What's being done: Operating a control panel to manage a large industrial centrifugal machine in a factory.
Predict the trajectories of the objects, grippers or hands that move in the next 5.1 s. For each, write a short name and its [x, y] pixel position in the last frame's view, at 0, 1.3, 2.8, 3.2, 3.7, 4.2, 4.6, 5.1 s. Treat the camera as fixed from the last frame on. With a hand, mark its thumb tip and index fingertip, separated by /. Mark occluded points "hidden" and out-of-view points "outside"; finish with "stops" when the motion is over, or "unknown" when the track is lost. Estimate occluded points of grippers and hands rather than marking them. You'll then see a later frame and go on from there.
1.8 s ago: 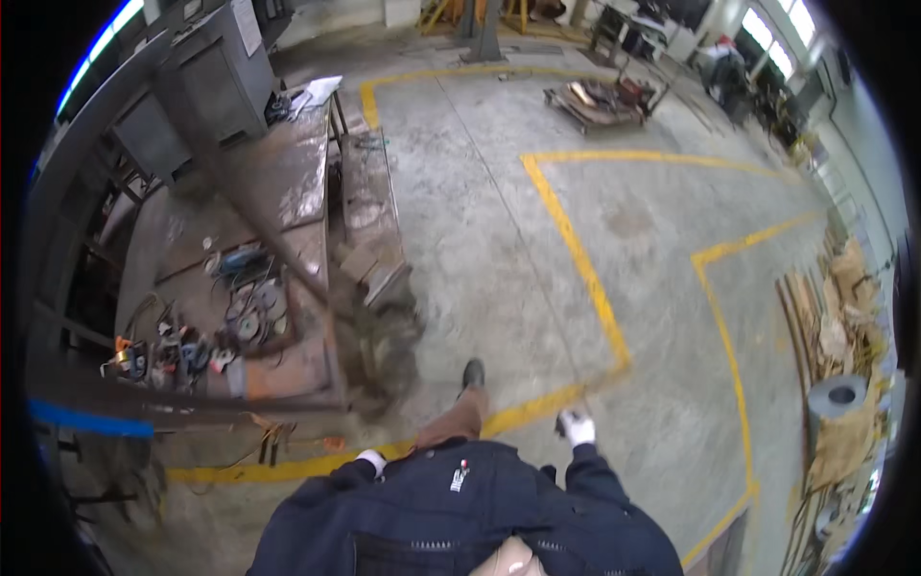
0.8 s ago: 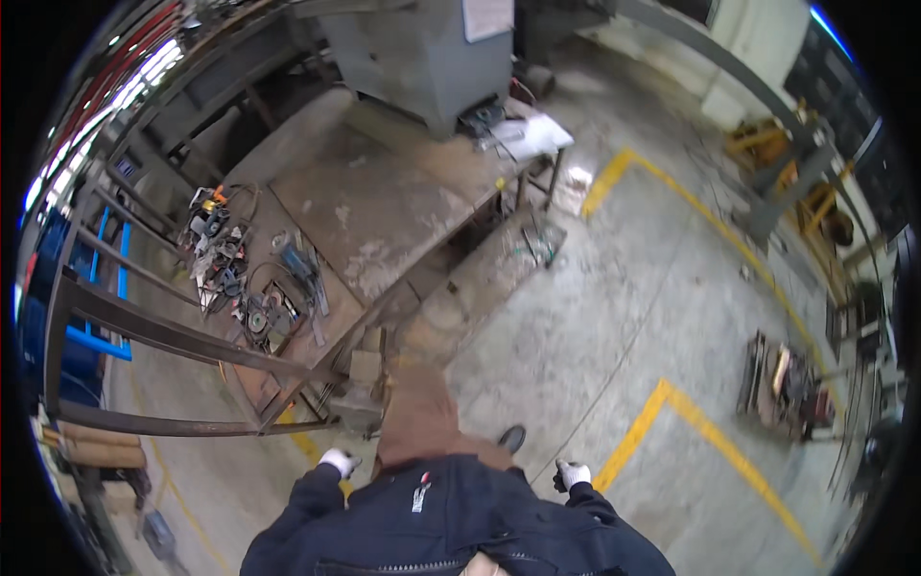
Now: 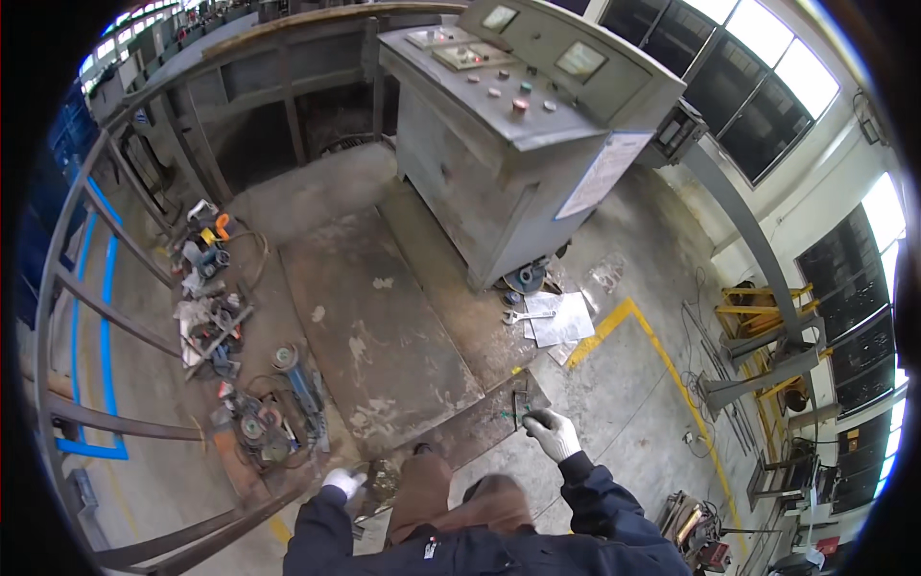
left hand: [364, 479]/[354, 479] [248, 273]/[230, 292] [406, 38]/[409, 41] [416, 45]/[421, 47] stops
right hand: [528, 418]/[527, 414] [502, 90]/[502, 92] [517, 135]/[530, 136] [517, 161]/[531, 166] [581, 146]/[588, 162] [582, 176]/[593, 186] [572, 158]/[588, 160] [569, 164]/[591, 163]

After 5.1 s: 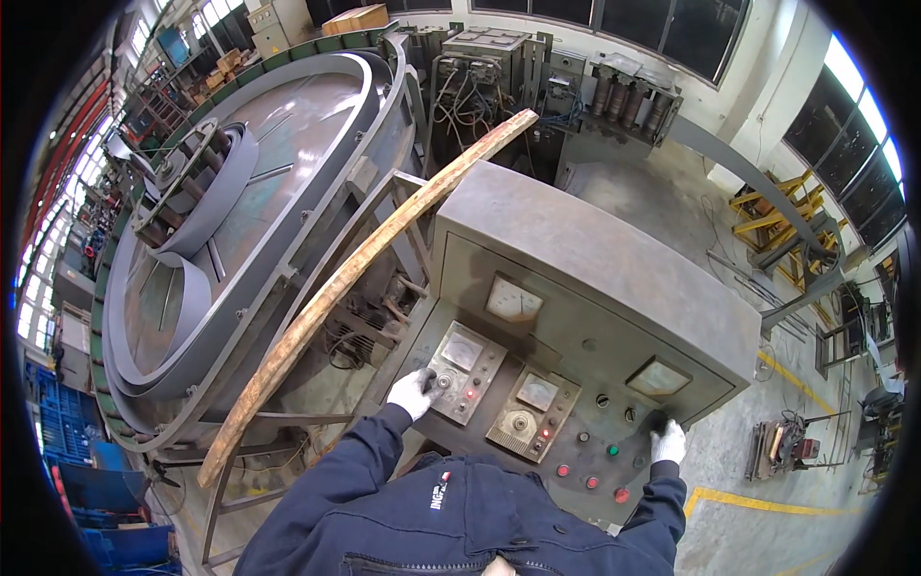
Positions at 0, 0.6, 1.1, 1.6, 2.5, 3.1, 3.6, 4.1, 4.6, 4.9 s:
right hand: [652, 435]/[668, 422] [655, 423]/[667, 427] [656, 421]/[669, 424] [658, 420]/[669, 425] [659, 421]/[671, 427] [659, 421]/[669, 428] [659, 421]/[668, 428] [658, 420]/[668, 427] [651, 442]/[664, 441] [618, 487]/[634, 484]

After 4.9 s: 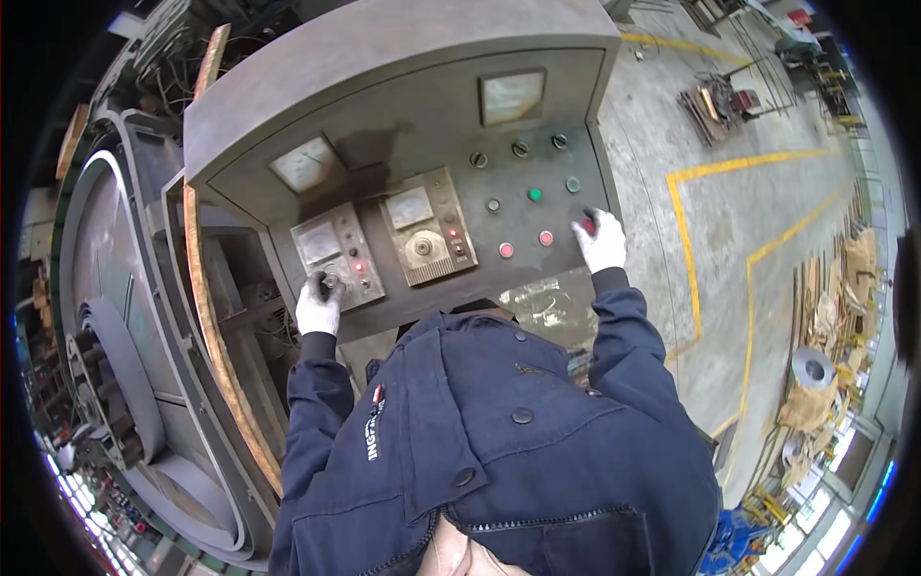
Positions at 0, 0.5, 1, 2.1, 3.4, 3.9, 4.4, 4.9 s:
rotary knob with silver dial: [330, 281] [330, 281] [333, 280] [344, 269] [346, 267] [337, 268] [340, 264] [343, 263]
rotary knob with brass-colored dial: [423, 248] [423, 248] [423, 248] [436, 233] stops
left hand: [339, 286]/[321, 273] [340, 287]/[326, 276] [339, 282]/[327, 273] [353, 277]/[343, 265] stops
right hand: [578, 224]/[590, 209] [580, 227]/[592, 209] [582, 225]/[594, 209] [436, 235]/[441, 223] [440, 237]/[442, 224] [432, 237]/[437, 226] [435, 238]/[440, 224] [439, 236]/[447, 220]

